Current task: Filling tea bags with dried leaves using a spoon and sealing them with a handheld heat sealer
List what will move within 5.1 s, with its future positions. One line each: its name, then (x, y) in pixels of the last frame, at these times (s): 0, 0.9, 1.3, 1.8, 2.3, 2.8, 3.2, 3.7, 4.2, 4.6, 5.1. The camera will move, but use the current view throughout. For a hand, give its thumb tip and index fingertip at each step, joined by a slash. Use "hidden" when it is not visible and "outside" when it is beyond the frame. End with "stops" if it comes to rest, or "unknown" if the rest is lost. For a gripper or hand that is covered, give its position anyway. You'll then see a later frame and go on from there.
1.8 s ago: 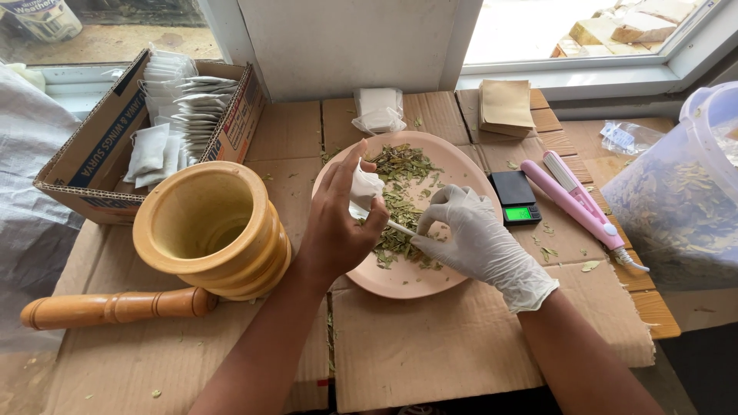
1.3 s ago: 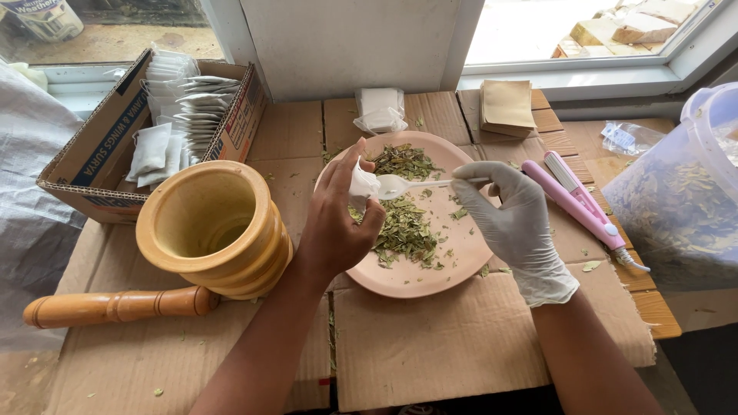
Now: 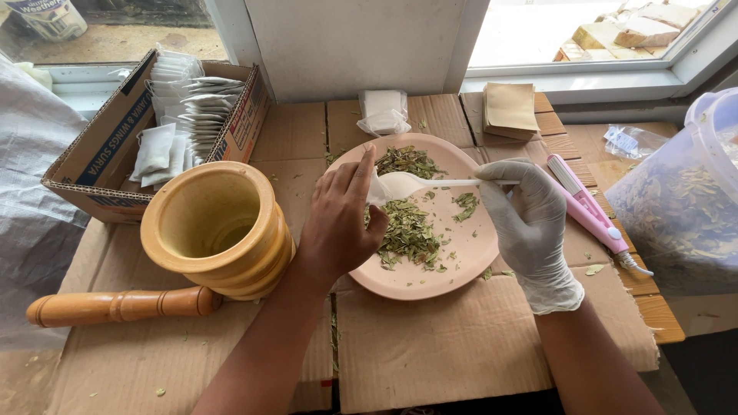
white tea bag: (376, 190) (380, 195) (375, 196) (373, 199) (370, 199) (376, 201) (383, 205) (386, 218) (388, 228) (395, 218) (387, 194)
white plastic spoon: (438, 183) (442, 183) (485, 198) (450, 200) (442, 196) (465, 181) (456, 184) (443, 197) (439, 204) (445, 197) (459, 159)
left hand: (373, 215)/(372, 148) (389, 208)/(377, 150) (391, 209)/(372, 149) (394, 210)/(361, 146) (392, 209)/(355, 140) (399, 220)/(371, 145) (405, 223)/(386, 149) (414, 229)/(396, 156) (381, 205)/(379, 161) (383, 200)/(380, 153) (367, 182)/(355, 142)
right hand: (476, 184)/(478, 170) (482, 180)/(480, 166) (517, 177)/(508, 159) (478, 186)/(470, 169) (476, 179)/(470, 163) (512, 169)/(510, 145) (503, 174)/(502, 147) (474, 188)/(469, 165) (466, 190)/(460, 167) (470, 193)/(462, 169) (508, 165)/(505, 149)

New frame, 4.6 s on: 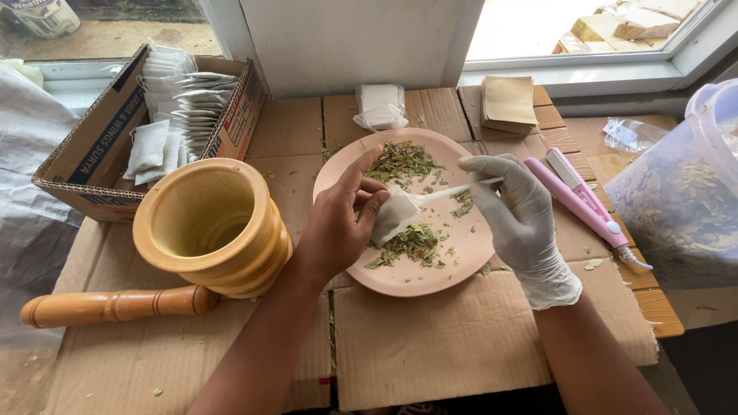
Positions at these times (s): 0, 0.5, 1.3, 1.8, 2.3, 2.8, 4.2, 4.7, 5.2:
white tea bag: (393, 214) (385, 190) (409, 183) (424, 172) (406, 161) (425, 157) (426, 182) (425, 168) (404, 196)
white plastic spoon: (444, 193) (458, 154) (455, 194) (454, 217) stops
left hand: (381, 196)/(378, 148) (364, 177)/(352, 137) (382, 181)/(367, 153) (396, 195)/(396, 185) (405, 185)/(402, 180) (414, 182)/(413, 169) (404, 195)/(413, 183) (402, 195)/(403, 160) (418, 190)/(407, 190)
right hand: (469, 188)/(461, 164) (508, 160)/(505, 143) (414, 200)/(417, 187) (427, 187)/(425, 178) (429, 182)/(425, 157) (440, 155)/(459, 111) (435, 190)/(437, 172) (423, 193)/(428, 168) (408, 194)/(406, 176)

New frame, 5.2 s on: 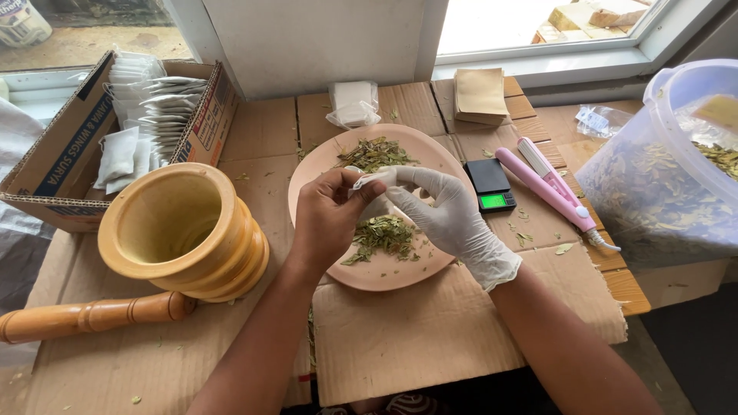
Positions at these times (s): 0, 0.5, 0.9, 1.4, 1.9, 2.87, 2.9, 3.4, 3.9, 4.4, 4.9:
white tea bag: (376, 190) (397, 190) (400, 180) (404, 185) (395, 186) (430, 147) (434, 148) (487, 163) (482, 168) (493, 165) (493, 165)
left hand: (389, 184)/(380, 185) (380, 181)/(379, 177) (383, 181)/(381, 177) (380, 177)/(386, 176) (390, 183)/(383, 180) (421, 179)/(419, 148) (427, 179)/(426, 147) (477, 183)/(482, 159) (474, 186)/(473, 177) (478, 188)/(488, 168) (474, 186)/(488, 165)
right hand: (379, 189)/(376, 170) (404, 177)/(407, 147) (400, 174)/(408, 130) (410, 174)/(419, 132) (406, 181)/(411, 141) (467, 171)/(468, 149) (479, 171)/(479, 151) (511, 173)/(499, 158) (502, 184)/(495, 175) (514, 168)/(506, 157) (513, 166)/(505, 156)

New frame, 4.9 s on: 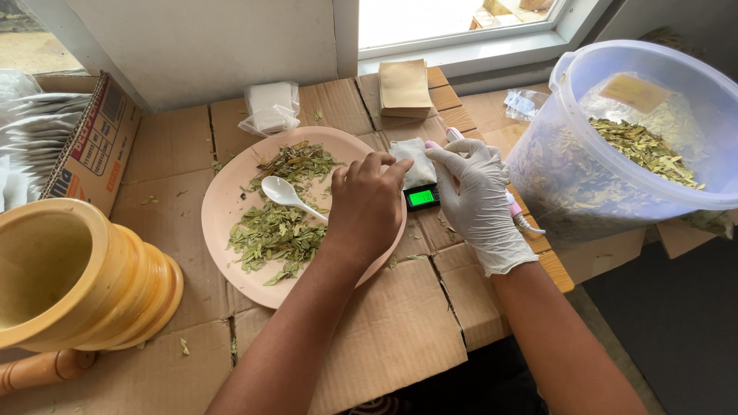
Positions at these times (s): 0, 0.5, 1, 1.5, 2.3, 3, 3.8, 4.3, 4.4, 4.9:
white tea bag: (413, 161) (413, 161) (413, 161) (413, 161) (413, 161) (411, 161) (405, 147) (404, 157) (404, 158) (408, 176)
pink handheld heat sealer: (455, 137) (455, 137) (455, 137) (455, 137) (455, 137) (455, 137) (465, 159) (481, 134) (475, 140) (434, 164)
left hand: (397, 185)/(409, 162) (396, 185)/(409, 163) (396, 187)/(409, 164) (396, 187)/(409, 163) (397, 188)/(410, 164) (398, 189)/(409, 168) (401, 162)/(399, 160) (394, 159)/(396, 157) (390, 158)/(394, 155) (397, 161)/(404, 158)
right hand: (434, 161)/(425, 151) (434, 161)/(426, 152) (433, 162)/(426, 155) (431, 162)/(426, 156) (433, 164)/(426, 157) (430, 172)/(424, 158) (458, 155)/(472, 122) (465, 151)/(489, 121) (457, 162)/(479, 117) (426, 179)/(434, 141)

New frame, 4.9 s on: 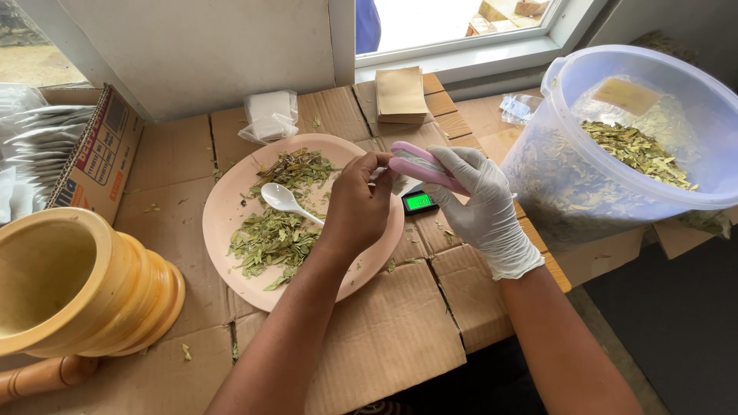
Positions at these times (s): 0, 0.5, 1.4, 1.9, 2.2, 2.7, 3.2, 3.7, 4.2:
left hand: (394, 167)/(400, 163) (391, 168)/(398, 164) (414, 171)/(403, 147) (413, 170)/(400, 145) stops

